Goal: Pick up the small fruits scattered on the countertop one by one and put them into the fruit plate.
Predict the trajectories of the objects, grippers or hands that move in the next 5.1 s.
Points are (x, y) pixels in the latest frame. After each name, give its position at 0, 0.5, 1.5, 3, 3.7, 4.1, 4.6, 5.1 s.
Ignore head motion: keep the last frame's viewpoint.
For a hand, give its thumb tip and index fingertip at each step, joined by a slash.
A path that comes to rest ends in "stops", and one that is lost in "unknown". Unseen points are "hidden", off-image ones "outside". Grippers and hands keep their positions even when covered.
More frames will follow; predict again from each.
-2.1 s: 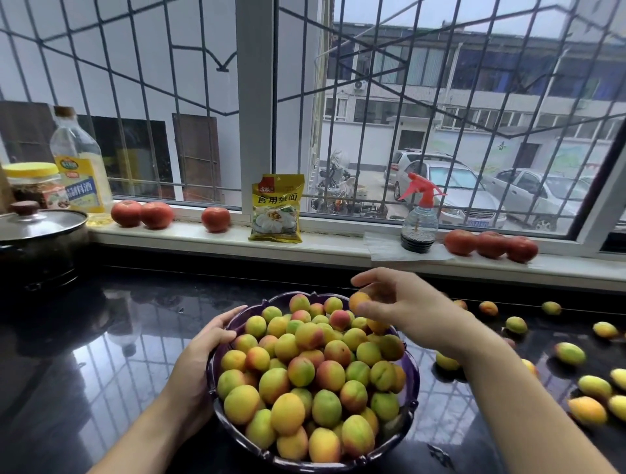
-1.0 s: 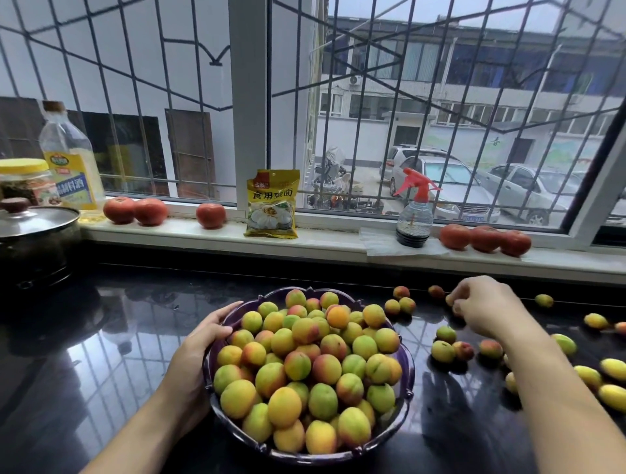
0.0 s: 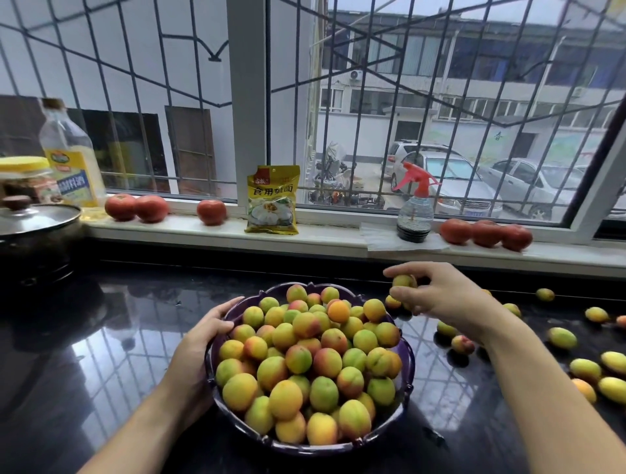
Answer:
purple fruit bowl: (309, 369) (313, 369) (316, 367) (311, 363) (308, 363) (312, 374) (327, 363) (322, 363)
yellow-green apricot: (404, 284) (299, 321) (226, 359) (288, 374) stops
yellow-green apricot: (513, 377) (513, 377) (513, 377) (515, 372) (481, 345) (461, 329) (413, 318) (300, 293)
left hand: (233, 327)/(247, 301) (231, 327)/(244, 304) (234, 329)/(246, 307) (235, 337)/(247, 311) (233, 350)/(254, 315) (232, 370)/(250, 324) (243, 404)/(244, 338) (243, 402)/(261, 343)
right hand: (389, 288)/(382, 275) (308, 322)/(283, 303) (238, 354)/(226, 327) (485, 382)/(488, 363) (452, 353)/(443, 332) (447, 343)/(436, 324) (401, 344)/(396, 326) (288, 310)/(298, 302)

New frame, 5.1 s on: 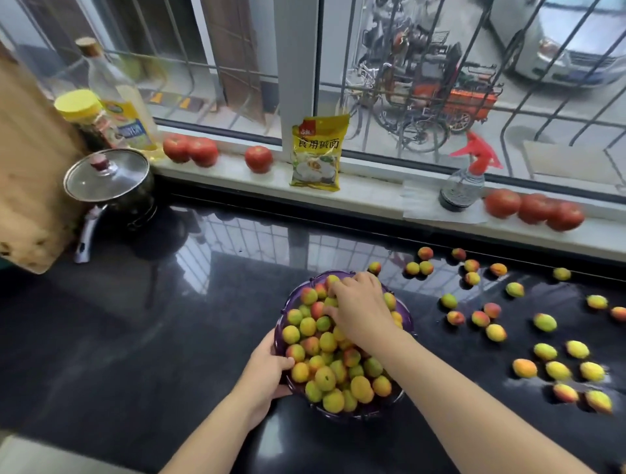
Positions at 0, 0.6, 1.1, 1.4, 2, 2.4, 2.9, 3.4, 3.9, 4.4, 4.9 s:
purple fruit bowl: (342, 345) (347, 344) (346, 344) (350, 345) (358, 346) stops
green apricot with red blush: (375, 268) (375, 268) (397, 260) (413, 333) (360, 342) stops
red and yellow apricot: (456, 318) (456, 318) (456, 318) (456, 318) (456, 318) (456, 318) (454, 318) (435, 339) (425, 362) (437, 375) (381, 380)
left hand: (293, 362)/(303, 324) (287, 309)/(307, 320) (282, 314)/(300, 313) (287, 336)/(305, 333) (295, 352)/(309, 339) (295, 353)/(309, 342) (296, 353)/(307, 331) (297, 352)/(310, 335) (297, 352)/(308, 336) (297, 353)/(312, 342) (296, 353)/(311, 342)
right hand: (323, 302)/(331, 293) (424, 283)/(416, 274) (394, 265)/(390, 253) (419, 337)/(410, 317) (357, 373)/(358, 362) (356, 367)/(360, 364) (455, 341)/(458, 321) (434, 339)/(440, 325) (421, 376)/(427, 345) (426, 382)/(429, 352) (384, 393)/(374, 355)

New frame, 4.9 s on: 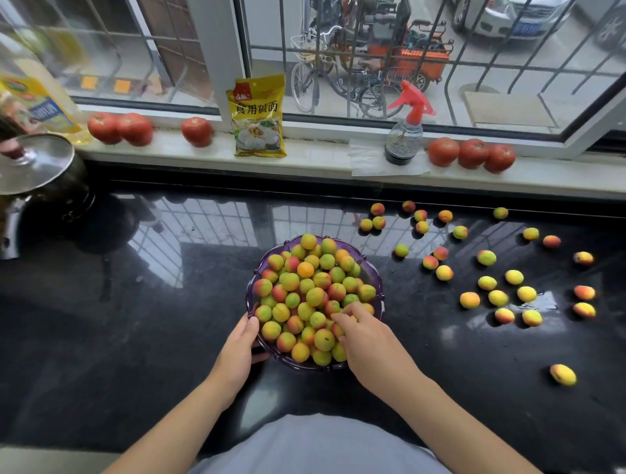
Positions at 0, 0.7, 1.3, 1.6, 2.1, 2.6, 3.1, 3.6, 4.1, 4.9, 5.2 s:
yellow apricot: (444, 273) (442, 271) (410, 306) (379, 284) (363, 274) stops
red and green apricot: (430, 263) (430, 263) (430, 263) (430, 263) (430, 263) (432, 260) (417, 312) (378, 316) (366, 312) (369, 320) (369, 320)
left hand: (255, 317)/(270, 305) (256, 318)/(273, 308) (255, 319)/(272, 314) (256, 318)/(273, 312) (255, 317)/(272, 312) (256, 319)/(273, 314) (255, 318)/(273, 314) (255, 318)/(273, 317) (255, 319)/(274, 319) (255, 318)/(274, 317) (252, 318)/(270, 314)
right hand: (340, 338)/(329, 306) (436, 275)/(452, 270) (409, 303)/(407, 293) (370, 289)/(371, 270) (366, 279)/(364, 262) (431, 278)/(428, 253) (411, 311)/(413, 301) (377, 323)/(375, 305) (369, 322)/(365, 300) (380, 313)/(380, 294) (435, 271)/(441, 252)

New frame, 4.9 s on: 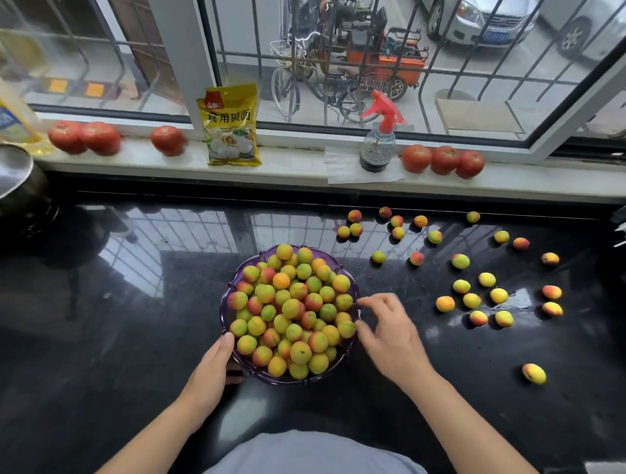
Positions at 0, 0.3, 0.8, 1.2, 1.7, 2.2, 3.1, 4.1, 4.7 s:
reddish apricot: (416, 259) (417, 258) (388, 314) (380, 322) (369, 320) (348, 311) hidden hidden hidden
green apricot: (379, 257) (379, 257) (379, 257) (379, 257) (379, 257) (379, 257) (378, 255) (366, 338) (340, 314)
right hand: (356, 322)/(356, 303) (411, 277)/(416, 257) (381, 319)/(382, 306) (376, 330)/(369, 310) (359, 325)/(355, 308) (347, 312)/(339, 298) (374, 266)/(377, 246) (359, 348)/(361, 326) (324, 319)/(327, 301)

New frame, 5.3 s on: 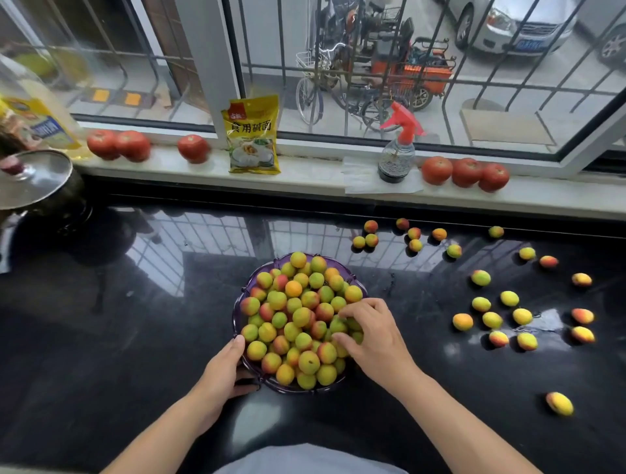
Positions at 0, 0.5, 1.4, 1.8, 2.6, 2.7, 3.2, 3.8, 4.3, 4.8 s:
red and yellow apricot: (358, 242) (356, 240) (374, 306) (348, 298) (328, 295) (328, 295) (328, 295) (328, 295) hidden hidden
yellow-green apricot with red blush: (372, 239) (372, 239) (372, 239) (372, 239) (372, 239) (372, 239) (369, 246) (371, 324) (309, 346) (305, 346)
left hand: (242, 336)/(259, 336) (242, 338)/(260, 337) (242, 336)/(258, 334) (241, 336)/(257, 333) (242, 337)/(259, 336) (242, 338)/(259, 336) (242, 339)/(258, 337) (242, 335)/(258, 333) (249, 352)/(264, 348) (257, 378)/(269, 370)
right hand: (335, 337)/(340, 318) (368, 265)/(356, 244) (374, 311)/(367, 294) (347, 303)/(340, 284) (331, 293)/(324, 271) (355, 266)/(349, 255) (366, 249)/(366, 246) (361, 337)/(360, 315) (308, 358)/(306, 329) (300, 380)/(304, 346)

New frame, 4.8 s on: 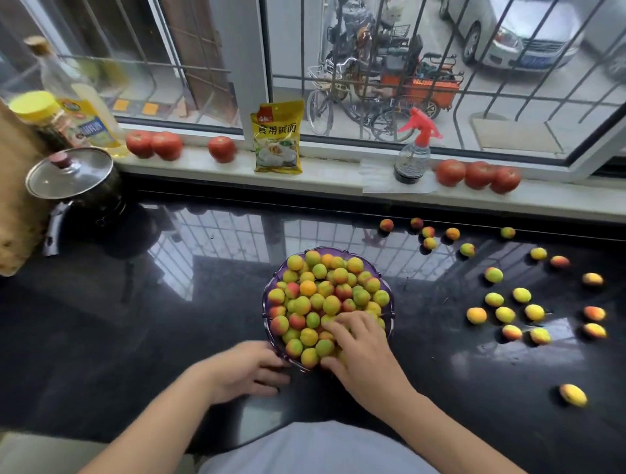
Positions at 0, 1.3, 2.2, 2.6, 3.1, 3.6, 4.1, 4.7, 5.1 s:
purple fruit bowl: (328, 310) (351, 312) (350, 322) (350, 322) (351, 322) (350, 322) (348, 322) (349, 322) (353, 325)
large orange-yellow apricot: (476, 316) (451, 321) (404, 335) (397, 332) (400, 336) (400, 336) hidden hidden hidden
large oval yellow apricot: (573, 395) (573, 395) (573, 395) (573, 395) (576, 393) (432, 331) (390, 309) (404, 301) hidden
left hand: (283, 357)/(293, 353) (294, 293)/(310, 287) (300, 335)/(298, 334) (301, 334)/(310, 330) (302, 341)/(317, 328) (299, 341)/(313, 328) (298, 342)/(315, 330) (298, 342)/(313, 326) (292, 302)/(310, 289)
right hand: (325, 359)/(328, 328) (439, 320)/(446, 310) (399, 340)/(396, 313) (390, 335)/(393, 313) (548, 395)/(561, 381) (418, 332)/(416, 312) (383, 314)/(385, 298) (403, 301)/(410, 282) (432, 265)/(429, 256)

